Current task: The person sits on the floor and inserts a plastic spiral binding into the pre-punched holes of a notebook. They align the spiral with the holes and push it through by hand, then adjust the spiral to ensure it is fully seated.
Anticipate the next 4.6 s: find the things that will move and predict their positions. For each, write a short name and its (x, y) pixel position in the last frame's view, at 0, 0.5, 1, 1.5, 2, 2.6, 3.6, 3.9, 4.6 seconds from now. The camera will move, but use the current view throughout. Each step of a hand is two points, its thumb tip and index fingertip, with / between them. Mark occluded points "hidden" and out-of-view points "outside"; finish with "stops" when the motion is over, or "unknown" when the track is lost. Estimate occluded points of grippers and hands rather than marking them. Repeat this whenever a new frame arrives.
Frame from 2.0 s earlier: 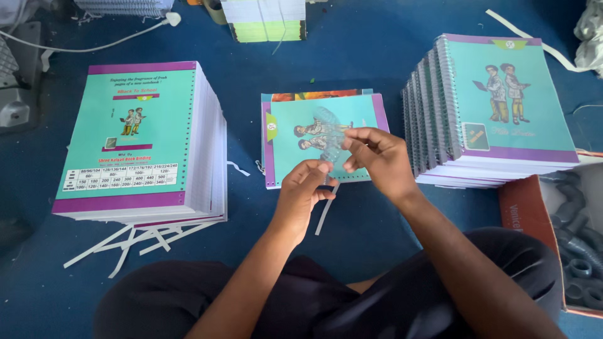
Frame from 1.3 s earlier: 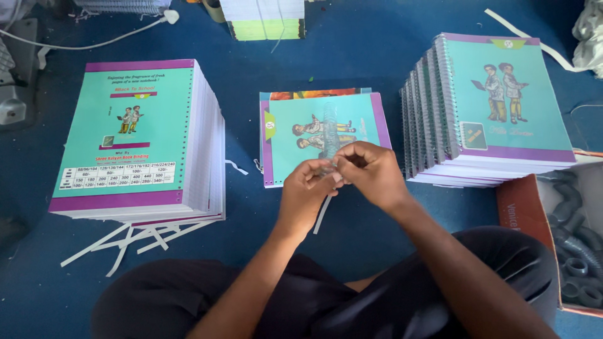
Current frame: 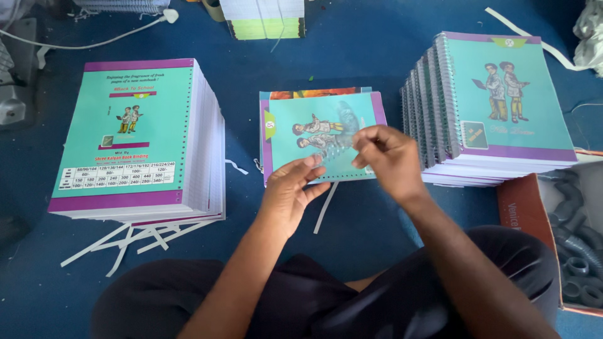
clear plastic spiral coil: (341, 139) (369, 111) (386, 96) (392, 95) (367, 121) (334, 146) (291, 180) (273, 198) (267, 193)
left hand: (308, 161)/(316, 162) (240, 138)/(246, 140) (199, 134)/(204, 136) (192, 139)/(199, 137) (263, 146)/(266, 144) (287, 139)/(300, 143) (271, 195)/(278, 171) (284, 208)/(291, 180) (263, 203)/(265, 185)
right hand: (359, 140)/(355, 141) (422, 100)/(412, 103) (463, 81)/(453, 87) (494, 81)/(486, 86) (423, 102)/(409, 103) (346, 152)/(341, 149) (309, 175)/(303, 171) (297, 190)/(291, 172) (285, 197)/(280, 193)

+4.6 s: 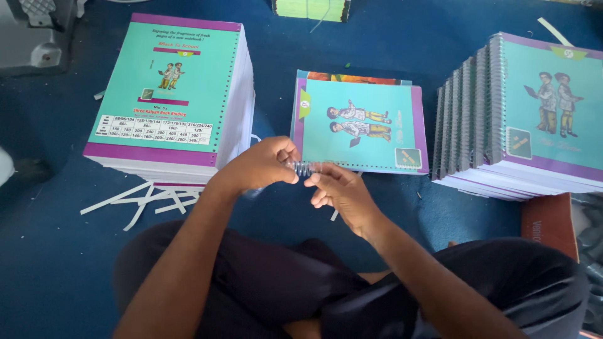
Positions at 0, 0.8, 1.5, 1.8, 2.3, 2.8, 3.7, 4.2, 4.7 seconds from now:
clear plastic spiral coil: (298, 170) (285, 175) (287, 170) (288, 171) (275, 177) stops
left hand: (293, 180)/(296, 163) (284, 180)/(284, 170) (283, 171)/(278, 169) (284, 168)/(279, 164) (295, 154)/(291, 166) (298, 155)/(297, 165) stops
right hand: (317, 177)/(310, 173) (299, 180)/(290, 177) (299, 172)/(292, 175) (300, 168)/(291, 175) (302, 165)/(292, 171) (299, 167)/(287, 175) (299, 165)/(287, 175) (300, 164)/(286, 176) (301, 164)/(292, 174)

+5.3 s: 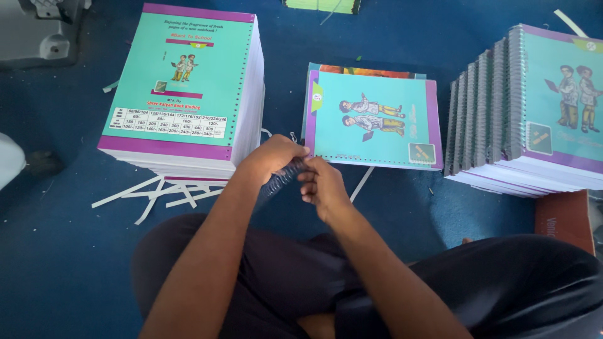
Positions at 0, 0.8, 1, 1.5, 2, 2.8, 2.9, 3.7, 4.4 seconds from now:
clear plastic spiral coil: (284, 176) (283, 173) (283, 174) (283, 178) (283, 176) (284, 168) (284, 168) (288, 178) (291, 192)
left hand: (306, 150)/(304, 159) (306, 149)/(303, 159) (306, 150)/(302, 160) (308, 147)/(307, 156) (306, 148)/(303, 157) (307, 145)/(308, 154) (307, 145)/(307, 154) (306, 144)/(300, 151) (315, 159)/(306, 164)
right hand: (310, 159)/(303, 168) (310, 160)/(301, 168) (311, 159)/(301, 169) (312, 158)/(302, 172) (313, 155)/(307, 164) (311, 154)/(301, 164) (310, 154)/(303, 163) (316, 170)/(311, 169) (321, 169)/(314, 170)

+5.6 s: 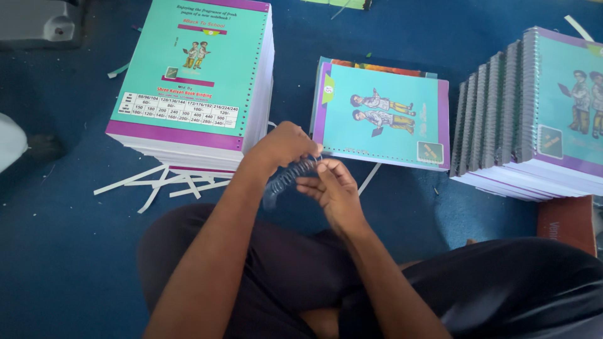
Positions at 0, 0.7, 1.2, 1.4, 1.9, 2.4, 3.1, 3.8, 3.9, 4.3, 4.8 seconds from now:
clear plastic spiral coil: (290, 175) (295, 160) (295, 157) stops
left hand: (318, 148)/(311, 154) (317, 141)/(312, 145) (316, 138)/(312, 143) (316, 138)/(312, 142) (314, 139)/(309, 141) (315, 137)/(313, 142) stops
right hand: (323, 166)/(315, 165) (319, 159)/(312, 160) (317, 155)/(308, 156) (316, 155)/(307, 156) (316, 153)/(308, 154) (319, 151)/(311, 154) (320, 155)/(312, 157) (318, 153)/(307, 157) (320, 155)/(307, 157) (319, 151)/(307, 154) (319, 152)/(310, 158)

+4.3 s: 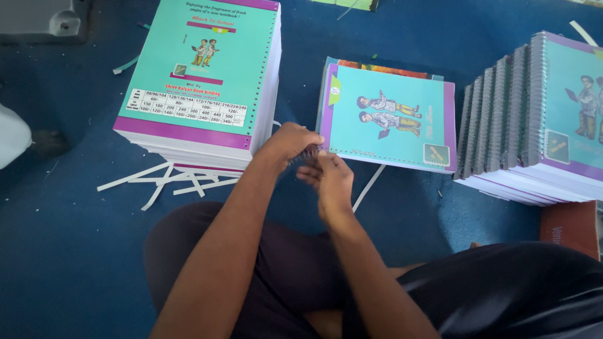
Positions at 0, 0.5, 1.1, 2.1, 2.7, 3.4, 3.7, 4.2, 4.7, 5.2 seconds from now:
left hand: (320, 138)/(318, 143) (319, 138)/(319, 143) (321, 137)/(321, 143) (315, 151)/(313, 150) (315, 138)/(315, 149) (322, 153)/(317, 140) (326, 148)/(319, 155) (322, 148)/(318, 138) (323, 143)/(320, 147) (319, 152)/(318, 138)
right hand: (324, 151)/(311, 154) (323, 152)/(315, 158) (323, 149)/(314, 158) (349, 147)/(340, 156) (330, 164)/(321, 162) (327, 160)/(324, 162) (329, 157)/(328, 160) (331, 154)/(322, 159) stops

